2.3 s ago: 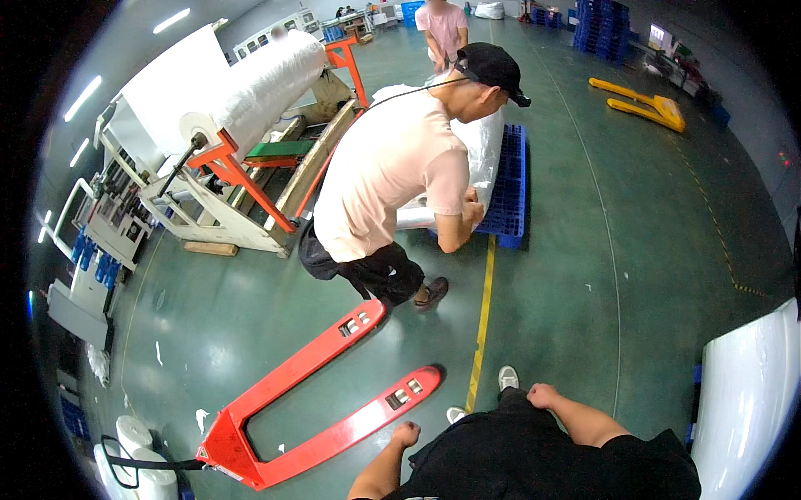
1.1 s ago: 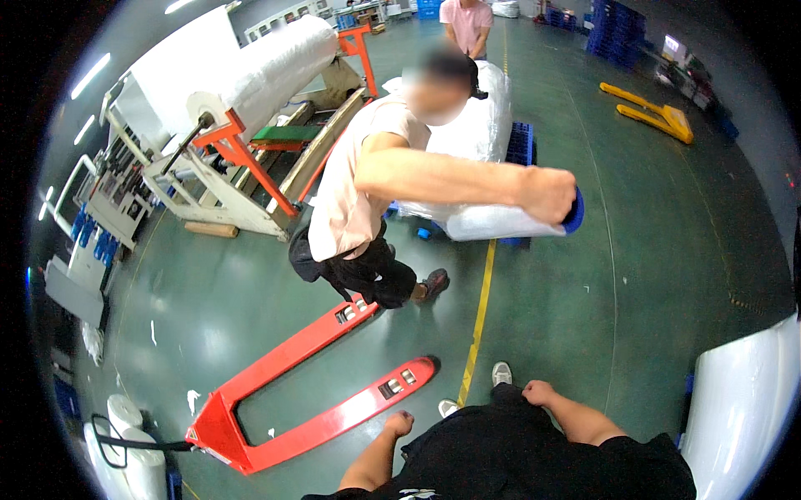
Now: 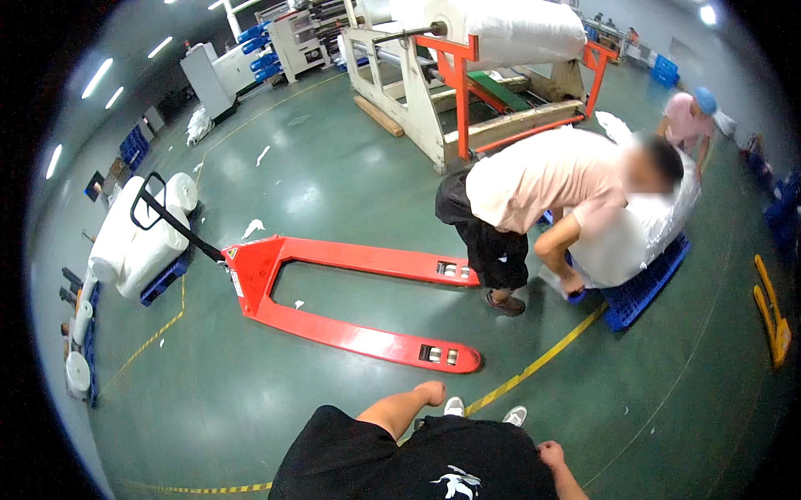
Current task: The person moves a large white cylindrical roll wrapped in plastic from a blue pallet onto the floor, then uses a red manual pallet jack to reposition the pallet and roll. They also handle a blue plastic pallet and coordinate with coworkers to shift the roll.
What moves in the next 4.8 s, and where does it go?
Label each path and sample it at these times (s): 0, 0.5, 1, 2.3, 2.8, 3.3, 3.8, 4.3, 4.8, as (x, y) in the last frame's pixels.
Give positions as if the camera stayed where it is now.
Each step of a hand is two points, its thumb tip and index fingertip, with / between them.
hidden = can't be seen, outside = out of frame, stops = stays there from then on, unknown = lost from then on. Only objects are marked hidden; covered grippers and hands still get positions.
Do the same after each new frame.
large white plastic-wrapped roll: (641, 227) (641, 227) (641, 227) (641, 227) (656, 231) (654, 232) (654, 232) (658, 218) (654, 205)
left hand: (442, 395)/(439, 395) (438, 399)/(433, 398) (436, 396)/(431, 393) (576, 297)/(569, 295) (605, 202)/(595, 200) (606, 208)/(601, 209) (602, 216)/(597, 215) (610, 216)/(601, 212) (599, 217)/(589, 216)
right hand: (539, 448)/(541, 449) (537, 445)/(537, 446) (532, 443)/(531, 445) (631, 359)/(625, 367) (657, 297)/(642, 297) (652, 308)/(642, 306) (650, 311)/(642, 308) (656, 306)/(647, 304) (654, 278)/(642, 283)

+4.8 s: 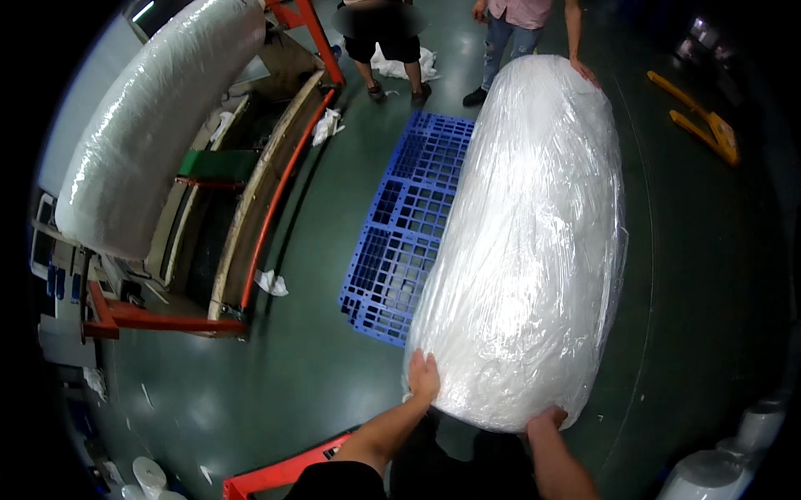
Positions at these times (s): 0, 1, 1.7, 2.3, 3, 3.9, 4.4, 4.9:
large white plastic-wrapped roll: (526, 244) (519, 239) (525, 244) (524, 265) (520, 266) (543, 263) (549, 257) (541, 252)
left hand: (433, 358)/(420, 352) (362, 436)/(359, 435) (368, 428)/(366, 425) (370, 433)/(367, 427) (367, 439)/(363, 432) (387, 408)/(382, 401) (442, 354)/(419, 351) (447, 368)/(421, 363)
right hand: (564, 410)/(549, 408) (549, 376)/(535, 374) (551, 368)/(536, 366) (554, 392)/(538, 389) (552, 392)/(537, 391) (557, 413)/(536, 413) (566, 405)/(544, 420) (566, 410)/(547, 419)

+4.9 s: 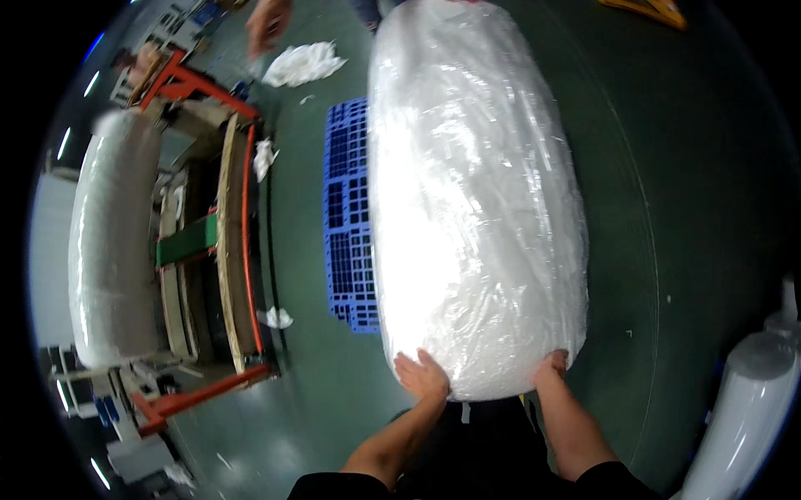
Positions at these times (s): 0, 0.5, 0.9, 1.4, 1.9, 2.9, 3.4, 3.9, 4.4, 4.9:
large white plastic-wrapped roll: (476, 206) (465, 230) (458, 227) (503, 300) (466, 329) stops
left hand: (421, 354)/(399, 356) (437, 360)/(416, 358) (457, 447)/(454, 446) (517, 499)/(517, 494) outside outside outside outside outside outside
right hand: (566, 354)/(552, 366) (555, 376)/(560, 358) (540, 373)/(544, 351) (566, 337)/(556, 341) (531, 460)/(537, 450) outside outside outside outside outside

